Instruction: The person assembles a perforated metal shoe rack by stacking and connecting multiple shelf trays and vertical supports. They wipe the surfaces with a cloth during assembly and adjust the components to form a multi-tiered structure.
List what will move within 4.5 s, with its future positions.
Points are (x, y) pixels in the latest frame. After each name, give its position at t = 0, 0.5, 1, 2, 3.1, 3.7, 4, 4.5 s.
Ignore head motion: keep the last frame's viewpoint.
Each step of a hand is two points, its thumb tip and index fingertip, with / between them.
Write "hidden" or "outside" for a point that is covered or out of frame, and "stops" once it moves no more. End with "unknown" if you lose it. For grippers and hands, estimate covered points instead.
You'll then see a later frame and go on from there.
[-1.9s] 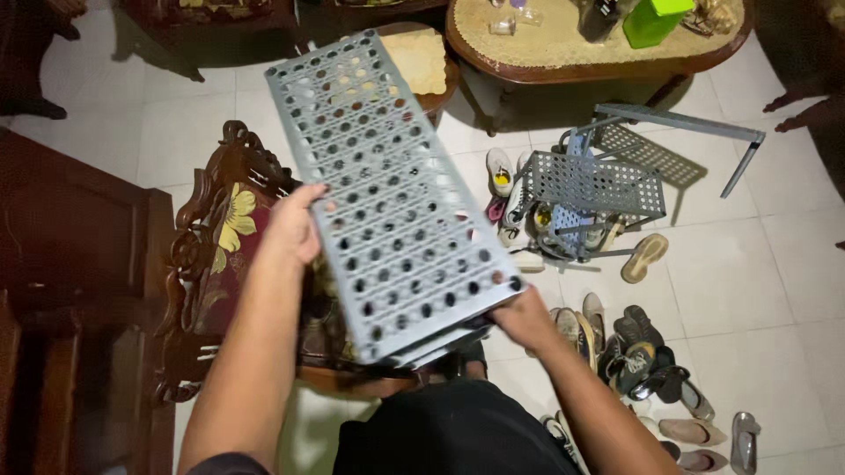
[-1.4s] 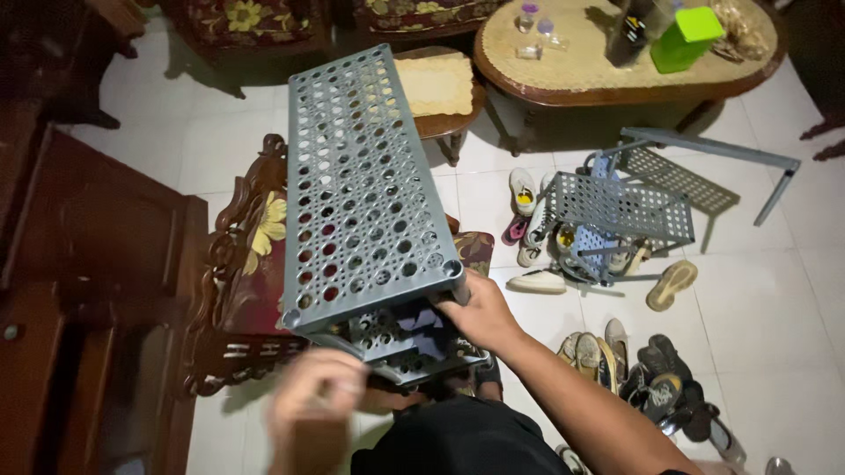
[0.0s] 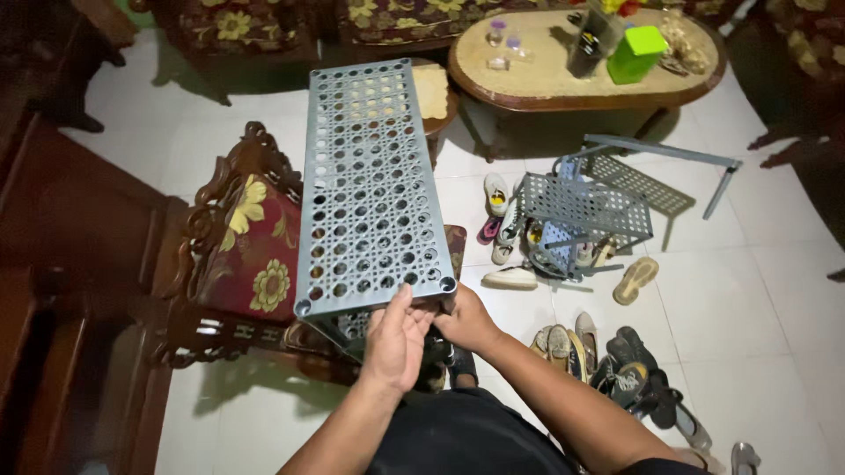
gray perforated three-tier shoe rack: (374, 205) (406, 210) (429, 213) (422, 243) (324, 218) (366, 219) (387, 242) (396, 243)
dark blue wiping cloth: hidden (422, 332) (436, 339) hidden (414, 238) (425, 247) (425, 278) (433, 289)
left hand: (399, 287)/(417, 277) (486, 289)/(494, 293) (518, 301)/(507, 280) (515, 379)/(508, 351) (332, 328)/(367, 330) (250, 215)/(292, 233) (293, 182)/(316, 213) (317, 187)/(333, 203)
right hand: (429, 312)/(421, 290) (455, 322)/(455, 310) (486, 308)/(475, 289) (437, 284)/(435, 268) (399, 224)/(403, 225) (418, 228)/(423, 231) (427, 242)/(427, 248) (441, 251)/(440, 255)

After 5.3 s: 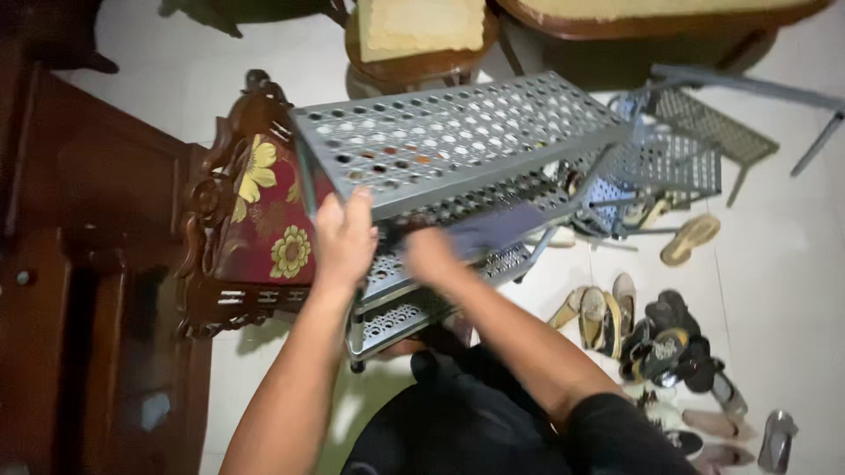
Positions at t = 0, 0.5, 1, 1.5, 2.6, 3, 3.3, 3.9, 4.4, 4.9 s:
gray perforated three-tier shoe rack: (449, 205) (448, 195) (442, 215) (423, 227) (437, 223) (440, 210) (435, 201) (445, 152) (458, 161) (436, 181)
dark blue wiping cloth: (482, 234) (504, 226) (525, 219) (466, 225) (574, 107) (579, 186) (590, 127) (443, 253) (435, 282) (418, 306)
left hand: (361, 193)/(369, 207) (344, 223)/(354, 218) (333, 206)/(342, 219) (302, 206)/(321, 217) (321, 273)/(336, 276) (316, 262)/(333, 270) (312, 254)/(333, 256) (341, 144)/(352, 162) (411, 63)/(413, 104) (393, 46)/(401, 94)
right hand: (409, 254)/(409, 252) (502, 213)/(501, 198) (521, 245)/(511, 224) (482, 259)/(465, 237) (584, 153)/(574, 128) (576, 186)/(581, 169) (578, 153)/(587, 137) (450, 263)/(445, 252) (443, 314)/(439, 282) (422, 323)/(428, 301)

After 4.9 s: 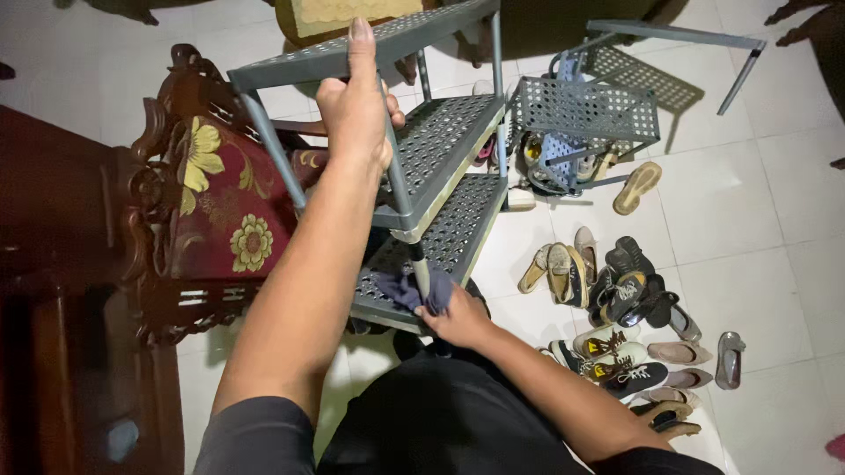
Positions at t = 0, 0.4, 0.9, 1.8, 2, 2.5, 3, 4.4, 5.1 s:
gray perforated three-tier shoe rack: (416, 165) (416, 169) (462, 180) (494, 154) (509, 165) (563, 168) (600, 171) (665, 207) (676, 241)
dark blue wiping cloth: (412, 289) (425, 289) (533, 271) (476, 262) (501, 284) (545, 270) (670, 327) (666, 199) (833, 106)
left hand: (357, 29)/(370, 79) (376, 31)/(382, 73) (402, 170)/(398, 171) (451, 158)/(448, 173) (471, 177)/(467, 192) (579, 214)/(564, 219) (502, 201)/(522, 249) (662, 179)/(650, 184) (666, 214)/(657, 219)
right hand: (419, 305)/(422, 283) (423, 300)/(427, 268) (525, 283)/(532, 269) (475, 295)/(489, 259) (490, 307)/(489, 278) (530, 266)/(542, 255) (639, 329)/(655, 305) (645, 225)/(688, 203) (799, 152)/outside

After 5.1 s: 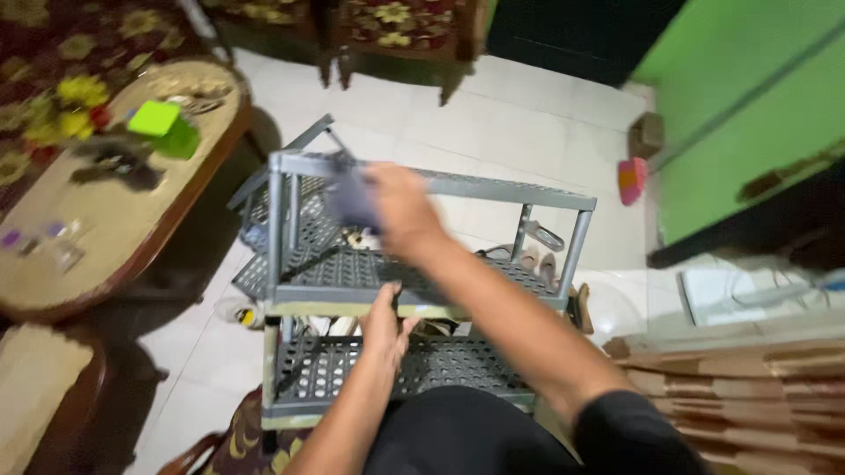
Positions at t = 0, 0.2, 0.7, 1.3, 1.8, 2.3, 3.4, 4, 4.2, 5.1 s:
gray perforated three-tier shoe rack: (420, 284) (420, 281) (390, 281) (369, 275) (376, 261) (410, 229) (397, 272) (423, 275) (407, 273) (365, 287)
dark blue wiping cloth: (351, 198) (336, 201) (549, 183) (520, 258) (472, 280) (471, 281) (409, 292) (443, 275) (451, 280) (459, 275)
left hand: (394, 285)/(397, 286) (393, 289)/(398, 288) (373, 283)/(375, 283) (354, 275)/(360, 273) (360, 257)/(362, 255) (374, 246)/(378, 242) (379, 274)/(386, 274) (295, 324)/(304, 316) (278, 294)/(322, 307) (352, 280)/(350, 277)
right hand: (377, 220)/(370, 179) (370, 197)/(351, 176) (557, 196)/(566, 166) (526, 274)/(521, 253) (481, 303)/(466, 290) (487, 294)/(487, 290) (435, 296)/(408, 262) (459, 292)/(441, 266) (461, 294)/(445, 269) (461, 278)/(451, 262)

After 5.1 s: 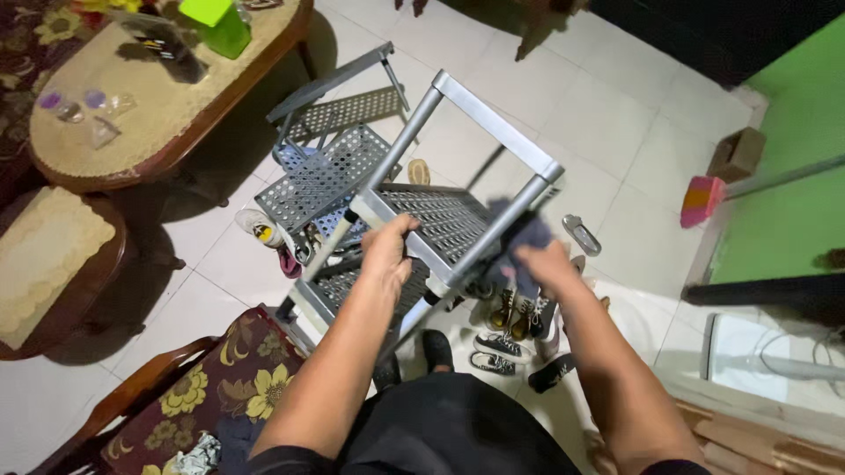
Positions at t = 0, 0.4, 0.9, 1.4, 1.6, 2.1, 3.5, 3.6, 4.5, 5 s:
gray perforated three-tier shoe rack: (422, 231) (418, 225) (433, 242) (445, 269) (430, 283) (438, 291) (484, 246) (511, 243) (518, 250) (484, 246)
dark blue wiping cloth: (518, 244) (460, 264) (491, 257) (579, 302) (525, 225) (631, 156) (566, 278) (590, 279) (584, 292) (533, 302)
left hand: (412, 220)/(409, 216) (402, 223)/(393, 216) (410, 237)/(402, 234) (449, 257)/(441, 248) (445, 266)/(439, 259) (389, 297)/(385, 287) (407, 274)/(406, 270) (434, 270)/(434, 267) (428, 283)/(427, 284) (387, 265)/(385, 272)
right hand: (520, 248)/(513, 228) (454, 261)/(459, 255) (490, 255)/(479, 260) (556, 325)/(539, 291) (519, 250)/(523, 212) (606, 196)/(594, 179) (567, 249)/(556, 246) (594, 250)/(581, 245) (581, 263)/(575, 256) (532, 274)/(530, 266)

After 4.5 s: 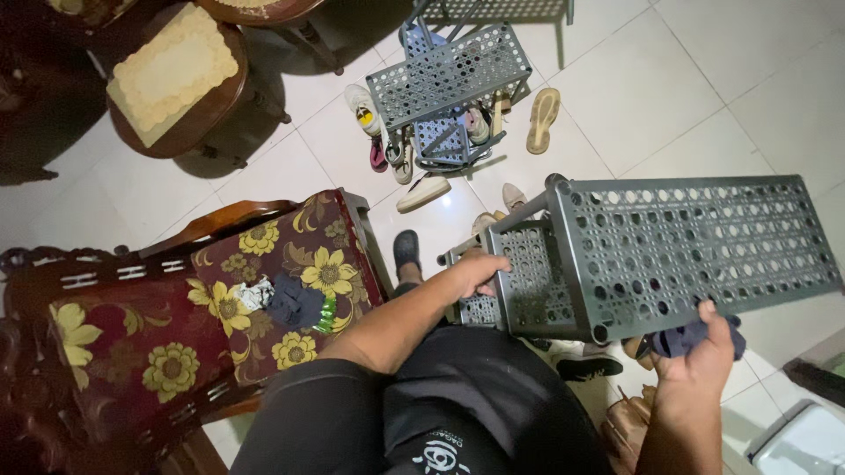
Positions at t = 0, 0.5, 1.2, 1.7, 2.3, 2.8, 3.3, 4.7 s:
gray perforated three-tier shoe rack: (627, 264) (588, 247) (544, 333) (535, 410) outside (472, 431) (502, 418) (475, 404)
dark blue wiping cloth: (693, 339) (626, 329) (539, 412) outside outside (426, 406) (438, 377) (425, 436)
left hand: (509, 265)/(506, 264) (472, 232)/(467, 238) (453, 269)/(455, 265) (487, 306)/(487, 298) (438, 412)/(441, 407) (474, 331)/(472, 316) (495, 314)/(482, 304) (476, 309)/(491, 291)
right hand: (705, 307)/(698, 293) (636, 300)/(636, 288) (563, 393)/(571, 378) outside outside (455, 408)/(447, 409) (457, 383)/(456, 372) (437, 452)/(443, 457)

